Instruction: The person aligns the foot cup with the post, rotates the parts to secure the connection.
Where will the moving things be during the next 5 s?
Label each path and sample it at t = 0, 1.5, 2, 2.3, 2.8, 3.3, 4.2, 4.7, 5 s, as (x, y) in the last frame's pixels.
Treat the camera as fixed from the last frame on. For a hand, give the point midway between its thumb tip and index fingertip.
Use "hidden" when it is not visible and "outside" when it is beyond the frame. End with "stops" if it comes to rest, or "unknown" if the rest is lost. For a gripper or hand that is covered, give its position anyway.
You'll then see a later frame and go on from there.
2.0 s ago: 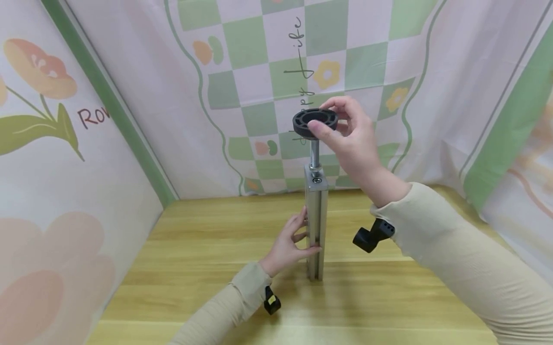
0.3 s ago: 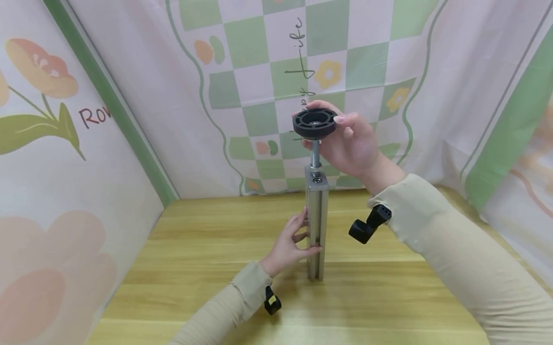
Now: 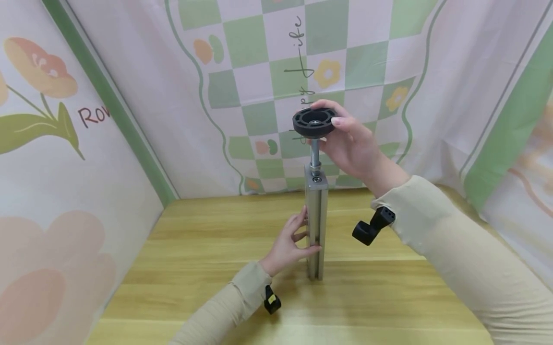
right hand: (331, 114) (325, 124) (329, 110) (334, 106) (329, 110) (330, 111) (335, 119) (331, 123) (329, 126)

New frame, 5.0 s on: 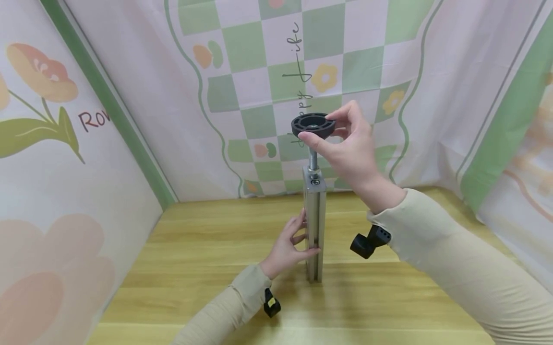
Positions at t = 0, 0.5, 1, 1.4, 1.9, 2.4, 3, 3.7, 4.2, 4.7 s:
right hand: (326, 129) (332, 118) (333, 104) (324, 107) (328, 116) (331, 117) (331, 122) (324, 129) (320, 132) (327, 123)

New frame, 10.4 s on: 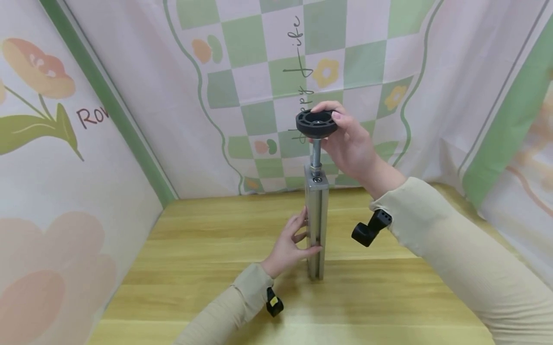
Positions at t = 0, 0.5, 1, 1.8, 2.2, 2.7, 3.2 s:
right hand: (332, 112) (332, 114) (330, 120) (323, 126) (322, 127) (334, 109) (328, 104)

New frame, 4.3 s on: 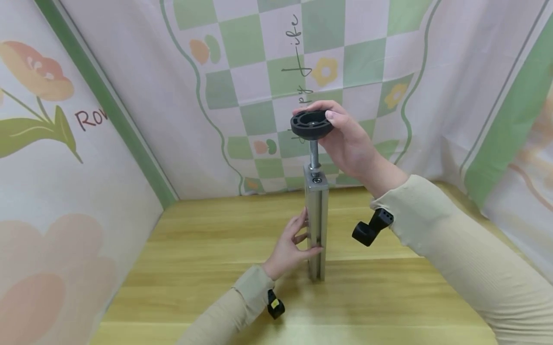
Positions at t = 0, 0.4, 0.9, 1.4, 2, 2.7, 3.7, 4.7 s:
right hand: (326, 112) (329, 115) (324, 123) (321, 128) (326, 119) (322, 105) (330, 117) (330, 116)

